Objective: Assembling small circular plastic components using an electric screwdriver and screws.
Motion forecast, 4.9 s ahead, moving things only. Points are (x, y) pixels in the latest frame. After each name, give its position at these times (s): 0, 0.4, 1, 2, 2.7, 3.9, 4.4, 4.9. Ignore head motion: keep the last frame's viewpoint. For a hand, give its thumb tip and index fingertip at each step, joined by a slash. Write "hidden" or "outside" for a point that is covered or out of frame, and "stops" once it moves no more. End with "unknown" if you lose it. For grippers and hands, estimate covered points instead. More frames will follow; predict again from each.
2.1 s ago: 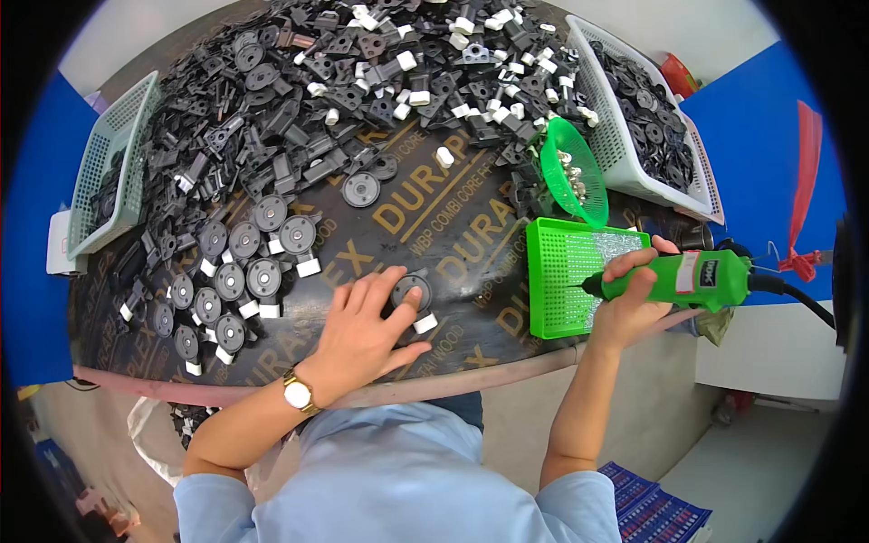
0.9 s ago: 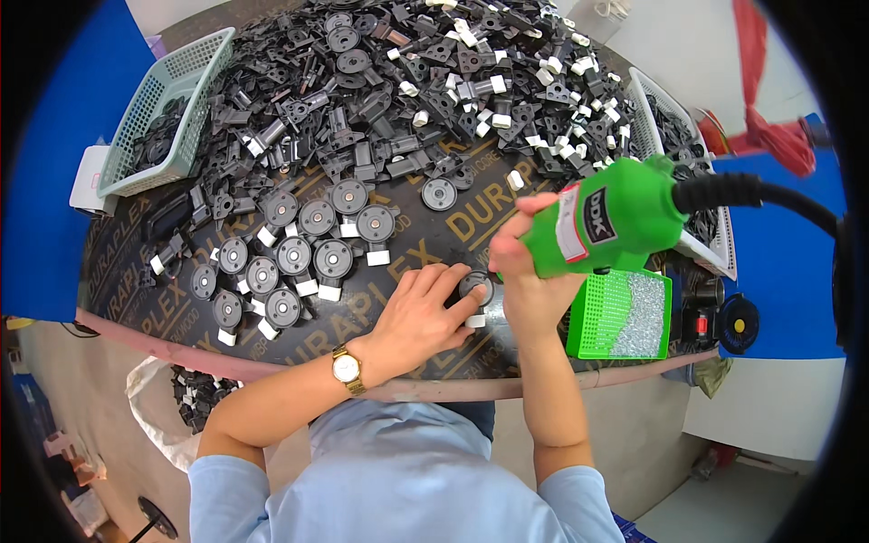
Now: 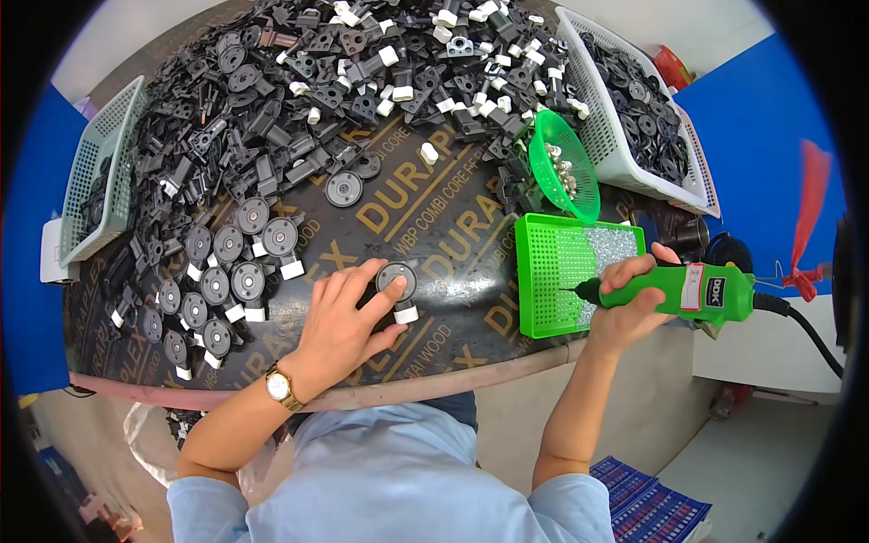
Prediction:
green electric screwdriver: (672, 291) (678, 286) (502, 262) (679, 288) (677, 322) (670, 258) (567, 187) (551, 180)
round black component with white tab: (396, 282) (395, 283) (410, 282) (213, 443) hidden hidden hidden hidden
round black component with white tab: (280, 236) (280, 236) (280, 236) (280, 236) (279, 232) (428, 263) stops
left hand: (394, 329)/(404, 283) (394, 328)/(404, 282) (403, 325)/(412, 284) (224, 459)/(214, 429) (297, 271)/(278, 229) (415, 307)/(431, 259) (414, 306)/(430, 262) (422, 307)/(435, 265)
right hand: (661, 297)/(658, 247) (662, 288)/(660, 237) (451, 318)/(444, 182) (671, 311)/(656, 210) (657, 329)/(664, 260) (667, 297)/(622, 185) (498, 234)/(493, 149) (433, 196)/(479, 155)

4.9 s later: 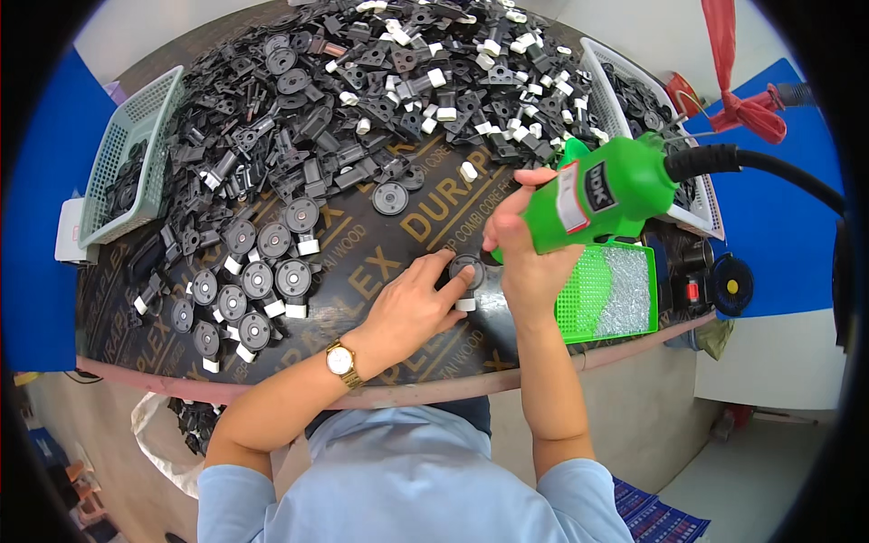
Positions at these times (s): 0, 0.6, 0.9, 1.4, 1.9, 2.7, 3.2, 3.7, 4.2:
green electric screwdriver: (584, 201) (679, 303) (679, 302) (702, 299) (592, 211) (689, 265) (682, 308) (674, 299) (604, 252)
round black component with white tab: (466, 273) (461, 272) (461, 272) (460, 270) (463, 273) (459, 272) (447, 274) stops
left hand: (454, 312)/(469, 273) (452, 313)/(465, 271) (452, 314)/(463, 271) (449, 313)/(466, 267) (454, 315)/(466, 274) (449, 309)/(461, 271) (447, 296)/(446, 271) (446, 296)/(444, 275) (455, 302)/(448, 279)
right hand: (488, 209)/(524, 176) (666, 311)/(663, 262) (662, 310)/(661, 263) (700, 314)/(682, 245) (528, 241)/(521, 177) (660, 290)/(648, 205) (666, 328)/(658, 268) (657, 315)/(658, 263) (578, 296)/(549, 191)

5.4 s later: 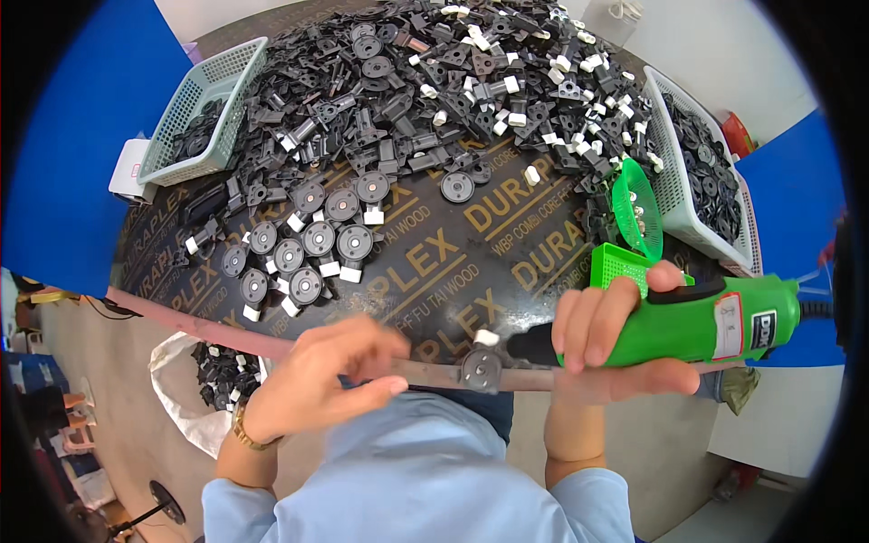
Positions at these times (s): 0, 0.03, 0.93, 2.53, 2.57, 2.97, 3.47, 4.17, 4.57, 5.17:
green electric screwdriver: (686, 323) (686, 324) (715, 334) (656, 271) (650, 264) (628, 230) (612, 228) (715, 338) (712, 339) (722, 336)
round black component with white tab: (372, 187) (372, 187) (372, 187) (498, 282) (497, 281) (498, 282) (502, 287) (502, 280) stops
left hand: (406, 426)/(420, 365) (415, 415)/(421, 343) (208, 415)/(204, 405) (487, 324)/(503, 284) (488, 324)/(502, 284) (485, 323)/(503, 284) (496, 328)/(508, 289) (484, 322)/(505, 282) (483, 322)/(505, 281) (483, 316)/(504, 275)
right hand: (701, 402)/(658, 259) (700, 392)/(654, 250) (703, 351)/(700, 291) (642, 326)/(614, 214) (633, 312)/(607, 208) (591, 266)/(575, 190) (536, 223)/(567, 199) (704, 349)/(700, 296) (699, 347)/(697, 301) (708, 349)/(709, 294)

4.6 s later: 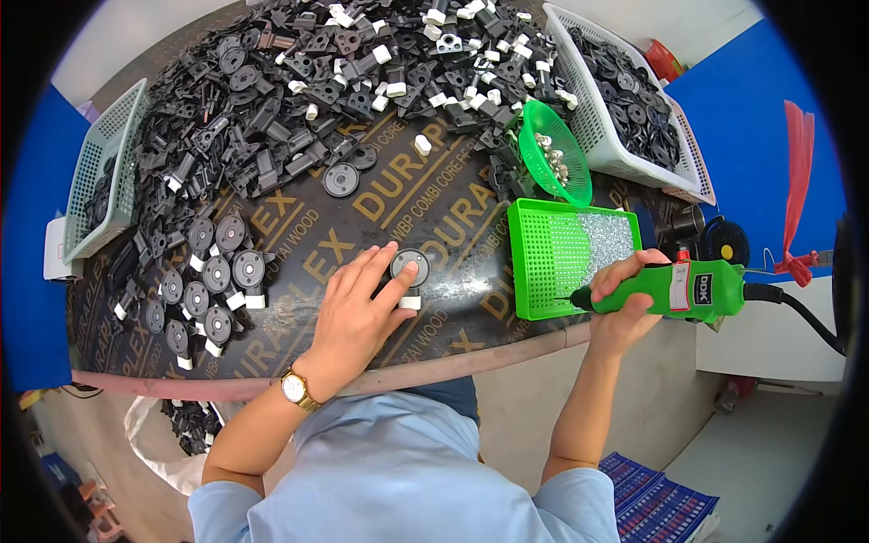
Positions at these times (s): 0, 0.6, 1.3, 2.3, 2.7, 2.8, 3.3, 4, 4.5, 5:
green electric screwdriver: (667, 291) (677, 287) (487, 182) (676, 294) (670, 299) (669, 299) (667, 301) (528, 217) (523, 235) (544, 242)
round black component with white tab: (409, 267) (406, 263) (406, 265) (388, 256) (390, 255) (388, 257) (390, 255) (391, 271) stops
left hand: (405, 315)/(414, 268) (404, 308)/(412, 262) (413, 305)/(417, 262) (385, 286)/(394, 257) (386, 284)/(393, 255) (387, 285)/(394, 256) (389, 279)/(391, 259) (405, 296)/(401, 279) (408, 289)/(395, 270) (398, 292)/(393, 280)
right hand: (651, 305)/(641, 248) (661, 309)/(654, 240) (404, 251)/(418, 156) (663, 313)/(654, 243) (652, 318)/(647, 249) (651, 317)/(646, 249) (641, 313)/(644, 255) (477, 277)/(461, 161) (456, 301)/(451, 165) (516, 320)/(463, 163)

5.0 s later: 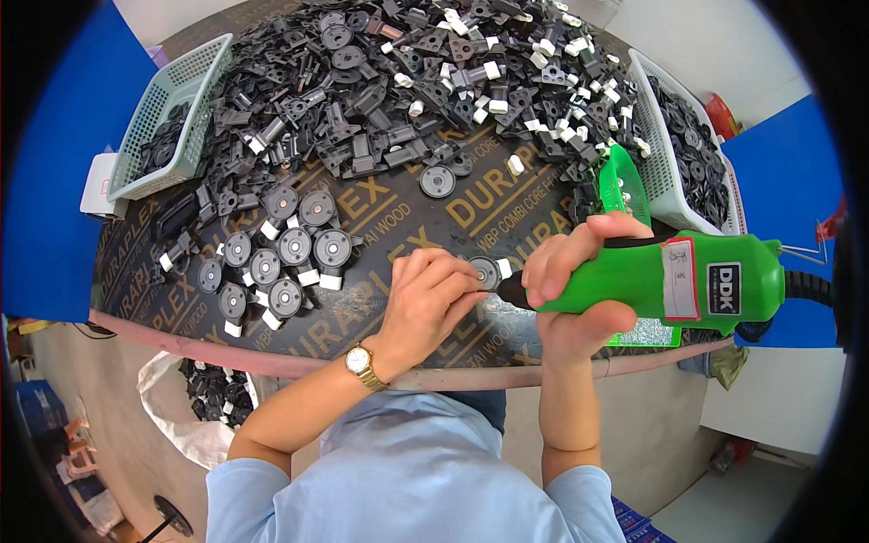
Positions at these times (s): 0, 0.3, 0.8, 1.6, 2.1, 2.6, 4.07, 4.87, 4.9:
green electric screwdriver: (654, 278) (645, 272) (622, 239) (725, 292) (708, 316) (705, 334) (647, 240) (712, 288) (714, 296)
round black component with white tab: (482, 274) (479, 275) (479, 275) (400, 352) hidden hidden hidden hidden hidden
round black component with white tab: (331, 247) (331, 247) (331, 247) (331, 247) (331, 247) (331, 247) (508, 275) stops
left hand: (475, 299)/(475, 286) (480, 299)/(478, 267) (481, 299)/(477, 255) (394, 376)/(393, 349) (196, 380)/(189, 366) (306, 313)/(291, 262) (488, 295)/(500, 281) (501, 299)/(504, 286) (501, 298)/(504, 284)
right hand: (635, 333)/(592, 200) (612, 324)/(583, 201) (558, 274)/(556, 190) (719, 317)/(693, 236) (695, 332)/(688, 278) (686, 340)/(689, 296) (602, 280)/(589, 194) (679, 304)/(664, 222) (691, 313)/(681, 240)

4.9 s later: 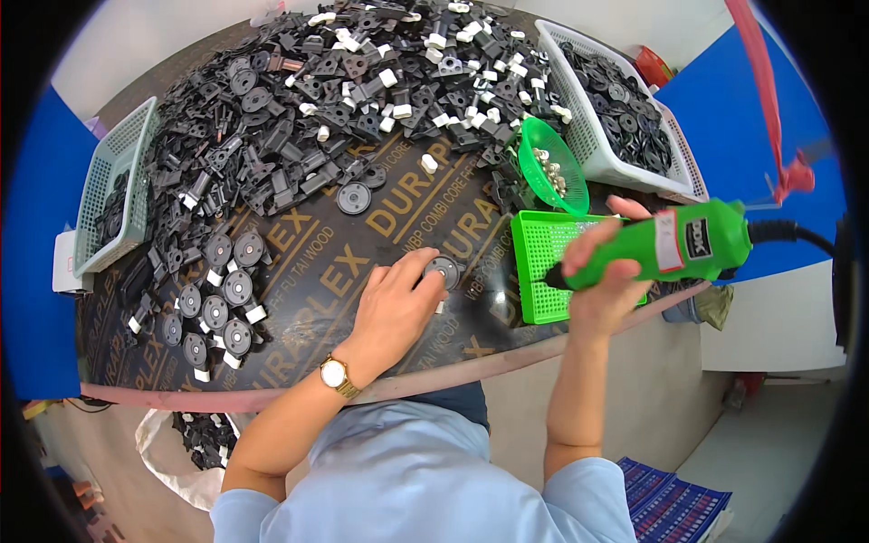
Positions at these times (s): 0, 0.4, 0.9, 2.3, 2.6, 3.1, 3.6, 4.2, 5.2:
green electric screwdriver: (654, 246) (665, 279) (677, 272) (658, 235) (666, 269) (664, 271) (665, 270) (606, 238) (645, 253)
round black component with white tab: (441, 273) (443, 271) (434, 267) (429, 275) (428, 275) (432, 283) (430, 281) (435, 282) (415, 292)
left hand: (441, 296)/(440, 282) (439, 298)/(445, 276) (432, 295)/(435, 277) (422, 298)/(424, 291) (429, 304)/(426, 285) (410, 305)/(435, 273) (428, 304)/(425, 263) (444, 303)/(443, 262) (425, 311)/(414, 281)
right hand: (625, 269)/(607, 196) (651, 294)/(643, 242) (666, 291)/(648, 228) (645, 262)/(611, 187) (652, 276)/(645, 229) (645, 282)/(640, 232) (644, 281)/(639, 237) (601, 284)/(552, 183) (617, 282)/(593, 189)

